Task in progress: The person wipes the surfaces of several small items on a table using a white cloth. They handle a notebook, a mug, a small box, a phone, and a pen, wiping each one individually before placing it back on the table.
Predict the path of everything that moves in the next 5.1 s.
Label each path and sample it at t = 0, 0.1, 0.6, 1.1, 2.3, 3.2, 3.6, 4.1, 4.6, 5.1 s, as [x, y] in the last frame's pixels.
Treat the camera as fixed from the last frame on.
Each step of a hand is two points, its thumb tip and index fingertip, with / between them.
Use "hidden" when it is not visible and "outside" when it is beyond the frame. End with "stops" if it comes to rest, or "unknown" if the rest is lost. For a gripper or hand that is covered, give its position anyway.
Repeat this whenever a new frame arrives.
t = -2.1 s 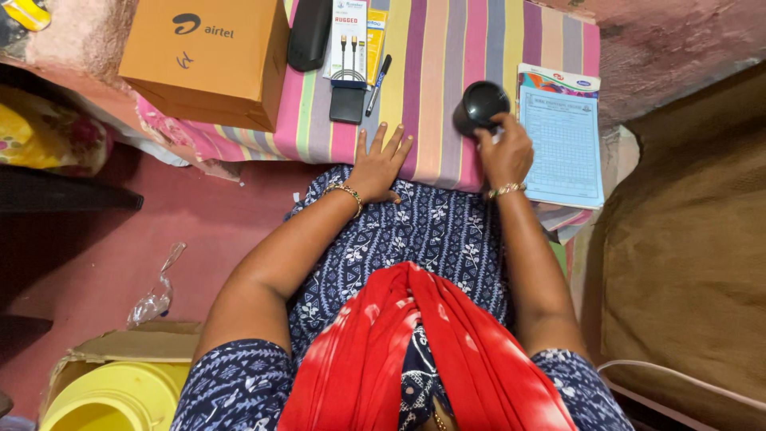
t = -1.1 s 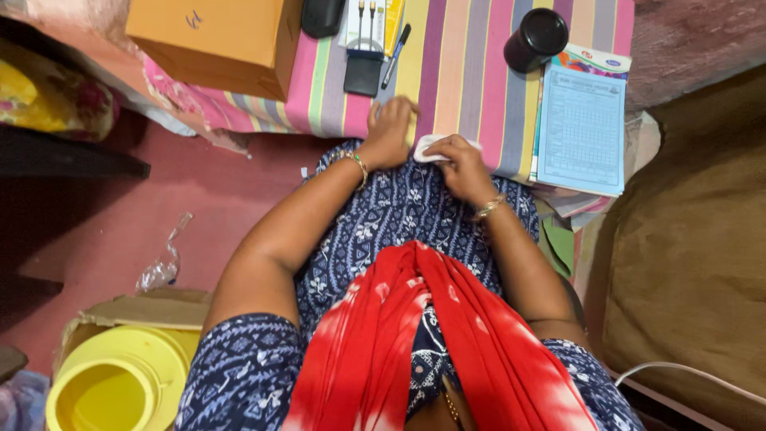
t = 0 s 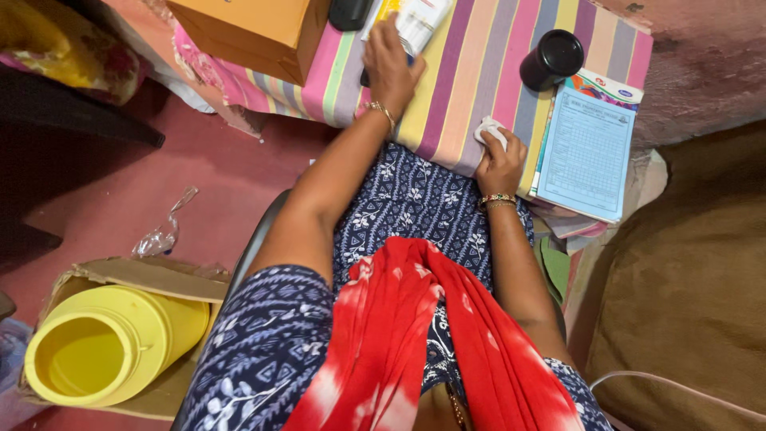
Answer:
white cloth: [490, 131] [494, 131] [468, 121] [506, 86] [394, 195] [485, 137] [449, 164] [503, 139] [478, 144] [420, 186]
white cable box: [419, 19] [453, 54] [475, 105] [469, 116] [398, 95] [462, 166] [445, 138] [457, 165] [456, 152] [424, 113]
left hand: [420, 56]/[393, 16] [443, 91]/[420, 51] [446, 140]/[434, 99] [458, 152]/[439, 103] [402, 95]/[415, 110] [461, 166]/[470, 142] [433, 119]/[454, 125] [466, 170]/[478, 142] [450, 126]/[466, 140] [392, 84]/[435, 98]
right hand: [490, 148]/[485, 134] [497, 149]/[495, 130] [437, 142]/[437, 119] [486, 88]/[492, 67] [415, 195]/[417, 164] [479, 152]/[491, 120] [453, 183]/[442, 154] [509, 157]/[497, 125] [470, 166]/[464, 138] [426, 198]/[410, 182]

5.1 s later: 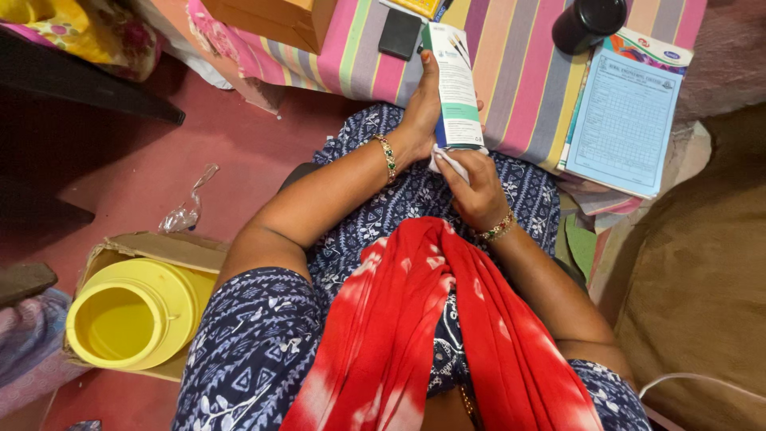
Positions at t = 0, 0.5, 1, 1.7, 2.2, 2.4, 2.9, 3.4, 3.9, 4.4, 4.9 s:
white cloth: [448, 163] [492, 142] [492, 163] hidden hidden hidden hidden hidden hidden [529, 147] [477, 163]
white cable box: [454, 87] [443, 69] [513, 114] [549, 104] [564, 98] stops
small flat black device: [400, 34] [400, 34] [400, 34] [400, 34] [400, 34] [400, 34] [400, 34] [402, 32] [403, 66] [454, 100] [469, 122]
left hand: [422, 54]/[466, 71] [410, 43]/[458, 58] [463, 92]/[475, 82] [465, 93]/[472, 109] [465, 96]/[472, 115] [465, 98]/[472, 116] [467, 105]/[470, 114] [426, 101]/[407, 41] [414, 99]/[406, 46] [468, 112]/[458, 75] [453, 112]/[518, 144]
right hand: [453, 176]/[438, 158] [494, 161]/[485, 143] [489, 146]/[515, 116] [527, 153]/[532, 126] [545, 144]/[550, 142] [542, 144]/[550, 143] [541, 141]/[549, 143] [541, 141]/[552, 140] [531, 146]/[551, 139] [544, 119]/[543, 115] [485, 151]/[485, 124]

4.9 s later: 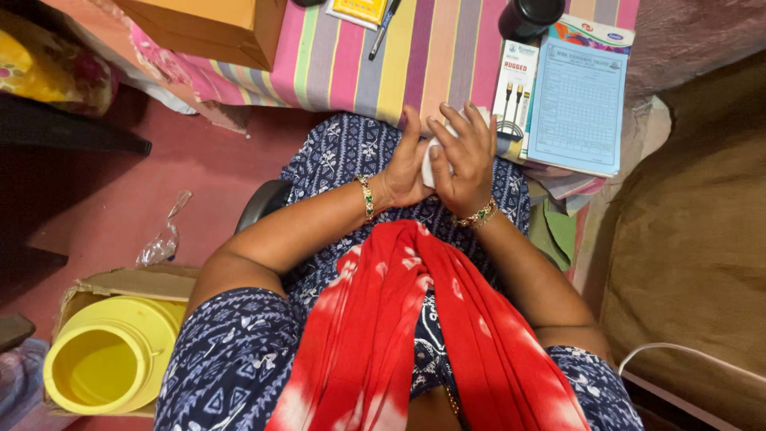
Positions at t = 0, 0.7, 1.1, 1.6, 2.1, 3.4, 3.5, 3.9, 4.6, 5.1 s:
white cloth: [436, 158] [467, 147] [436, 173] [424, 180] [478, 166] [585, 154] [580, 149] [556, 151] hidden hidden
small flat black device: [424, 120] [451, 156] [445, 158] [437, 161] [429, 163] [435, 78] [447, 66] [492, 38] [497, 39] [486, 17]
left hand: [405, 112]/[475, 135] [461, 168]/[480, 146] [458, 178]/[466, 168] [423, 116]/[452, 127] [396, 110]/[476, 137] [434, 104]/[422, 73] [450, 93]/[434, 67] [495, 64]/[475, 38] [493, 69]/[492, 36] [483, 47]/[481, 14]
right hand: [441, 146]/[438, 120] [473, 129]/[466, 125] [444, 151]/[438, 141] [431, 170]/[431, 127] [485, 134]/[469, 117] [614, 119]/[674, 101] [607, 113]/[664, 94] [559, 97]/[577, 95] [560, 96]/[568, 104] [561, 96]/[569, 104]

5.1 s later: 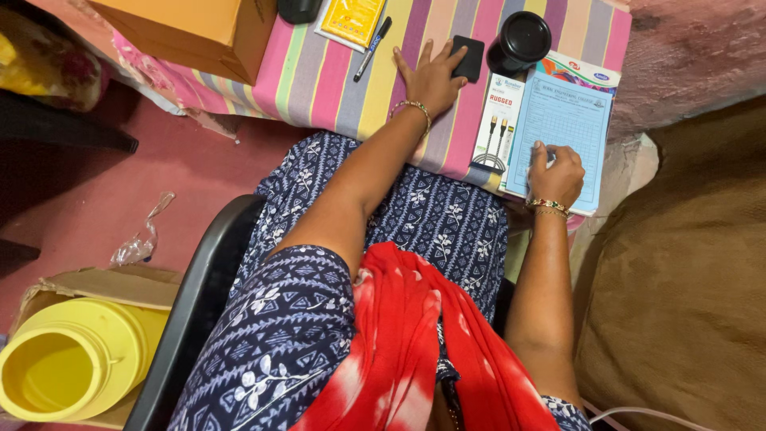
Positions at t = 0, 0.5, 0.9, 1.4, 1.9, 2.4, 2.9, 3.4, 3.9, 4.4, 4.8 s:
white cloth: hidden hidden [548, 158] [536, 172] [459, 177] [447, 203] [468, 201] [531, 195] [541, 196] [443, 110] [411, 66]
small flat black device: [466, 59] [474, 46] [460, 70] stops
black pen: [372, 49] [372, 49] [372, 49] [408, 84] [488, 130] [435, 148] [412, 126] [542, 130] [546, 160] stops
yellow packet: [352, 19] [352, 19] [352, 19] [352, 19] [352, 19] [352, 19] [352, 19] [346, 31] [389, 55] [413, 103] [397, 109]
left hand: [465, 85]/[465, 51] [468, 78]/[473, 41] [453, 69]/[417, 19] [396, 93]/[397, 68] [428, 135]/[428, 112] [425, 111]/[430, 103] [392, 81]/[394, 75] [412, 74]/[380, 26] [401, 130]/[382, 78] [395, 185]/[392, 127] [382, 176]/[387, 126]
right hand: [539, 145]/[547, 153] [540, 147]/[549, 153] [541, 147]/[549, 152] [561, 132]/[559, 137] [485, 127]/[464, 140] [439, 154]/[438, 176] [457, 162]/[452, 149] [540, 150]/[550, 149] [556, 153]/[582, 155] [434, 92]/[461, 70] [398, 80]/[407, 54]

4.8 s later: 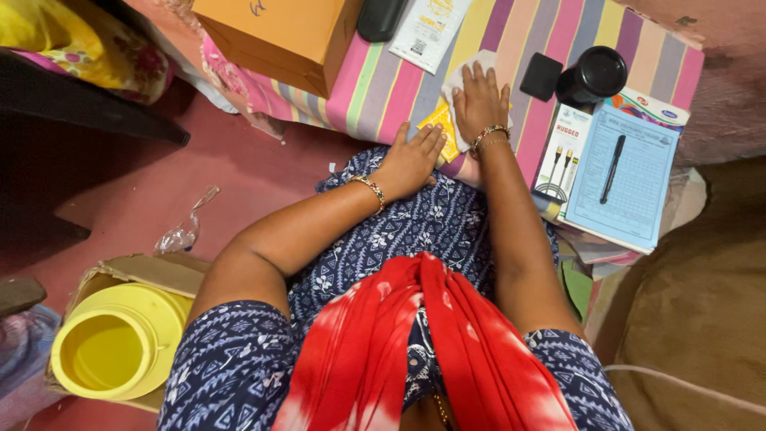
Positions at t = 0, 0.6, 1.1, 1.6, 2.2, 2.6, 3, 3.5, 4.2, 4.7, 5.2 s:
white cloth: [469, 79] [494, 135] [485, 149] [500, 136] [484, 185] [472, 221] [471, 195] [492, 199] [492, 201] [468, 160] [445, 119]
yellow packet: [448, 120] [457, 130] [462, 168] [469, 155] [480, 148] [486, 133] [490, 135] [522, 147] [512, 145] stops
white printed packet: [430, 29] [430, 29] [430, 29] [430, 29] [430, 29] [430, 29] [430, 29] [430, 29] [430, 29] [428, 47] [448, 109]
left hand: [431, 184]/[442, 136] [435, 152]/[431, 146] [433, 155]/[424, 111] [421, 187]/[449, 134] [438, 156]/[440, 146] [443, 167]/[452, 145] [443, 171]/[458, 150] [444, 170]/[459, 151] [433, 129]/[431, 108] [445, 135]/[425, 78] [420, 195]/[423, 128]
right hand: [456, 92]/[465, 67] [493, 146]/[497, 124] [495, 152]/[494, 124] [477, 145]/[507, 125] [502, 183]/[493, 184] [482, 186]/[482, 195] [477, 182]/[475, 163] [508, 187]/[508, 175] [434, 199]/[441, 197] [440, 191]/[446, 189] [448, 115]/[454, 101]

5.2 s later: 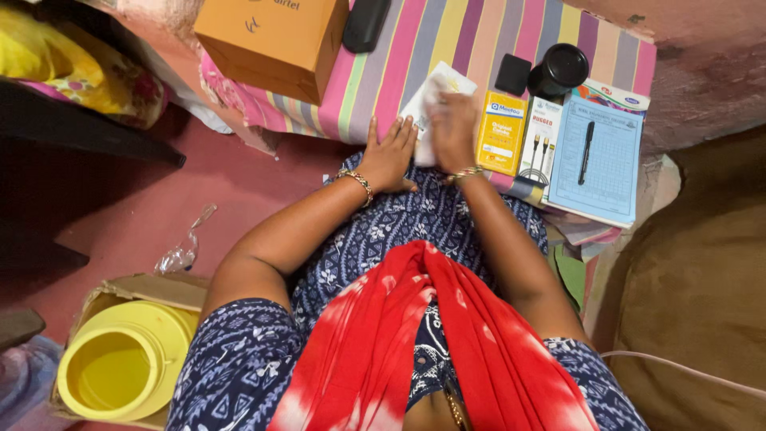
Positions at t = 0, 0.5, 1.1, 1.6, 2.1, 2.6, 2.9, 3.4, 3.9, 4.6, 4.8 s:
white cloth: [431, 117] [446, 63] [430, 128] [491, 137] [408, 94] [456, 87] [432, 143] [416, 188] [406, 193] [406, 203] [405, 200]
white printed packet: [434, 102] [425, 105] [432, 103] [427, 92] [433, 93] [429, 101] [426, 113] [420, 107] [446, 126] [485, 127] [484, 123]
left hand: [413, 191]/[411, 128] [407, 197]/[413, 133] [416, 167]/[423, 132] [422, 131]/[414, 134] [411, 191]/[400, 117] [414, 183]/[402, 118] [413, 137]/[404, 122] [399, 135]/[399, 128] [421, 152]/[422, 124] [453, 151]/[455, 122] [452, 138]/[449, 115]
right hand: [434, 113]/[438, 100] [427, 89]/[439, 65] [445, 165]/[433, 148] [520, 139]/[501, 131] [410, 117]/[408, 89] [424, 113]/[457, 90] [439, 184]/[435, 157] [429, 203]/[416, 198] [417, 200]/[405, 197] stops

